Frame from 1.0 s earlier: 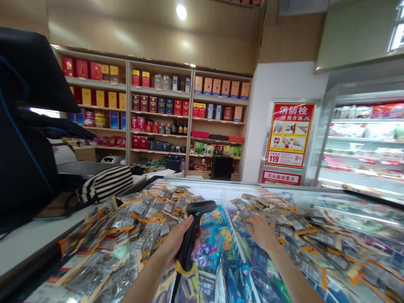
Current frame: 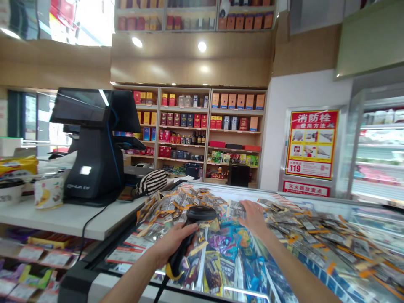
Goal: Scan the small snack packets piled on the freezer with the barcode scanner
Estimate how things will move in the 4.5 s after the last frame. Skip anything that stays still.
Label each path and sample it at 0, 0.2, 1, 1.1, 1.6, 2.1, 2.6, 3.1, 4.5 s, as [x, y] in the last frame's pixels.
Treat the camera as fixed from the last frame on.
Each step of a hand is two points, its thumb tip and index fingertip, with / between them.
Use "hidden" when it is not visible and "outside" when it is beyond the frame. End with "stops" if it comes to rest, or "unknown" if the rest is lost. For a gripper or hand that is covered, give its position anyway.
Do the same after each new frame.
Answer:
black and yellow barcode scanner: [191, 232] [197, 230] [153, 234] [159, 233] [188, 231] [184, 238] [194, 236] [200, 235] [188, 234]
small orange-edged snack packet: [235, 210] [234, 207] [218, 221] [226, 225] [226, 225] [226, 225] [226, 225] [226, 225] hidden
small orange-edged snack packet: hidden hidden hidden hidden [275, 230] [262, 225] [245, 212] [241, 212] [239, 210]
left hand: [197, 224]/[195, 235] [204, 224]/[201, 236] [164, 226]/[162, 239] [170, 226]/[169, 237] [196, 225]/[195, 241] [192, 230]/[190, 247] [200, 232]/[199, 248] [208, 232]/[204, 245] [197, 232]/[193, 244]
right hand: [241, 217]/[240, 203] [240, 213]/[239, 200] [221, 219]/[224, 212] [237, 218]/[239, 213] [274, 233]/[282, 236] [271, 234]/[271, 230] [254, 221]/[249, 210] [250, 220]/[247, 209] [246, 219]/[245, 207]

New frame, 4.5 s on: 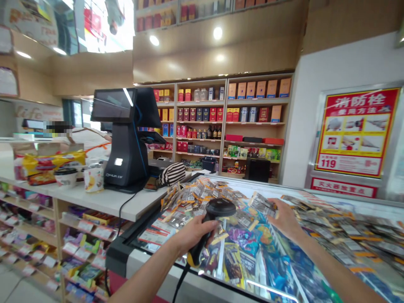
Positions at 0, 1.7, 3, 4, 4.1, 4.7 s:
black and yellow barcode scanner: [210, 223] [213, 230] [224, 227] [208, 222] [214, 220] [217, 228]
left hand: [219, 222]/[216, 233] [222, 227]/[218, 238] [232, 225]/[227, 237] [217, 217]/[213, 232] [223, 219]/[219, 232] [226, 225]/[222, 238]

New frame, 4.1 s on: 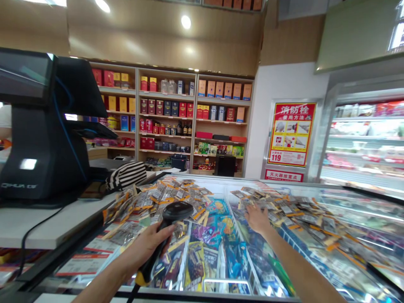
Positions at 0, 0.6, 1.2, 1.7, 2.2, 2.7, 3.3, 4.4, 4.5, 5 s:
black and yellow barcode scanner: [166, 230] [167, 239] [178, 235] [189, 230] [137, 234] [114, 237] [178, 232] [180, 234] [180, 235] [180, 230]
small orange-edged snack packet: [245, 212] [243, 218] [232, 202] [231, 200] [204, 198] [194, 209] [194, 209] hidden hidden hidden
small orange-edged snack packet: hidden hidden hidden hidden hidden hidden [272, 227] [229, 203] stops
left hand: [176, 227]/[171, 242] [177, 233]/[173, 250] [188, 232]/[182, 246] [200, 227]/[193, 240] [151, 224]/[145, 240] [131, 227]/[124, 246] [189, 224]/[183, 241] [189, 230]/[184, 246] [189, 231]/[184, 247] [188, 227]/[185, 241]
right hand: [246, 213]/[244, 209] [248, 225]/[248, 218] [237, 208]/[235, 198] [236, 207]/[234, 196] [207, 204]/[212, 197] [200, 203]/[201, 202] [276, 234]/[276, 228] [240, 210]/[239, 202] stops

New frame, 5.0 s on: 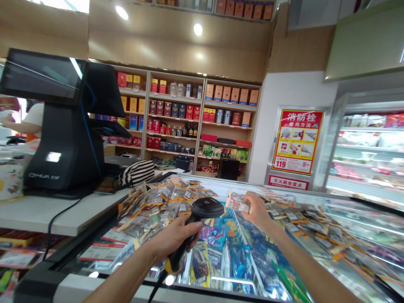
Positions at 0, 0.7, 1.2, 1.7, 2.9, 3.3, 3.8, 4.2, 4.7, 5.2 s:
black and yellow barcode scanner: [194, 225] [160, 215] [167, 219] [209, 225] [210, 223] [210, 221] [196, 210] [152, 212] [150, 209] [176, 202]
small orange-edged snack packet: [237, 202] [215, 197] [215, 202] hidden hidden hidden hidden hidden hidden hidden
small orange-edged snack packet: hidden hidden [249, 214] [252, 206] [247, 202] [246, 201] [244, 200] [219, 200] [217, 206] [217, 206]
left hand: [202, 222]/[199, 235] [172, 207]/[167, 223] [177, 212]/[172, 228] [220, 221]/[214, 235] [221, 219]/[215, 234] [219, 217]/[214, 230] [204, 209]/[202, 221] [164, 205]/[160, 221] [161, 203]/[157, 216] [185, 198]/[182, 212]
right hand: [245, 211]/[245, 203] [217, 204]/[220, 199] [248, 216]/[251, 209] [258, 216]/[257, 202] [254, 211]/[252, 197] [252, 209]/[251, 196] [249, 209]/[249, 195] [222, 204]/[226, 196] [230, 200]/[229, 197] [243, 207]/[241, 203]

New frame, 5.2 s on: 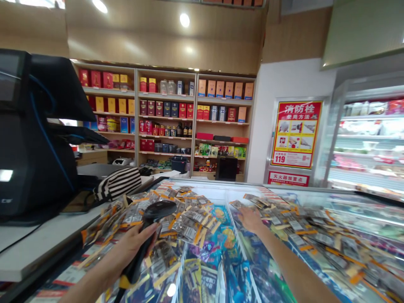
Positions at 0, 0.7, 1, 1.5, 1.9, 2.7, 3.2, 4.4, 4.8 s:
black and yellow barcode scanner: [147, 231] [160, 248] [173, 252] [181, 253] [135, 235] [129, 239] [159, 241] [168, 240] [108, 243]
small orange-edged snack packet: [239, 206] [242, 227] [238, 211] [237, 208] [222, 210] hidden hidden hidden hidden
small orange-edged snack packet: hidden hidden hidden hidden hidden [251, 214] [251, 230] [236, 211] [202, 208]
left hand: [160, 224]/[156, 243] [174, 241]/[169, 261] [184, 247]/[180, 266] [192, 248]/[186, 268] [150, 226]/[144, 247] [143, 231]/[136, 250] [172, 232]/[167, 253] [180, 234]/[176, 253] [126, 230]/[122, 249]
right hand: [240, 217]/[238, 211] [247, 237]/[248, 227] [244, 220]/[245, 210] [241, 216]/[243, 205] [226, 215]/[232, 212] [252, 219]/[252, 213] [255, 240]/[255, 228] [242, 221]/[241, 210] [204, 216]/[209, 207]

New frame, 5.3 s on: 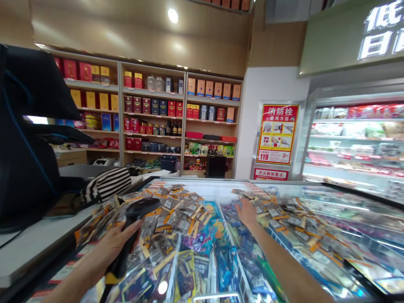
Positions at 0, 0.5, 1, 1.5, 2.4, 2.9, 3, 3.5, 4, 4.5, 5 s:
black and yellow barcode scanner: [141, 229] [169, 223] [174, 234] [175, 236] [85, 237] [100, 235] [113, 231] [160, 228] [161, 238] [162, 239] [136, 227]
small orange-edged snack packet: hidden [245, 217] [231, 206] [228, 200] [189, 202] hidden hidden hidden hidden hidden hidden
small orange-edged snack packet: hidden hidden hidden hidden hidden hidden hidden [251, 215] [225, 209] [220, 200] [209, 198]
right hand: [236, 204]/[238, 200] [250, 221]/[251, 219] [234, 214]/[236, 202] [232, 206]/[233, 195] [192, 203]/[198, 198] [229, 201]/[231, 198] [248, 206]/[251, 202] [257, 222]/[256, 214] [232, 218]/[230, 211] [229, 209]/[225, 200] [216, 207]/[216, 200]

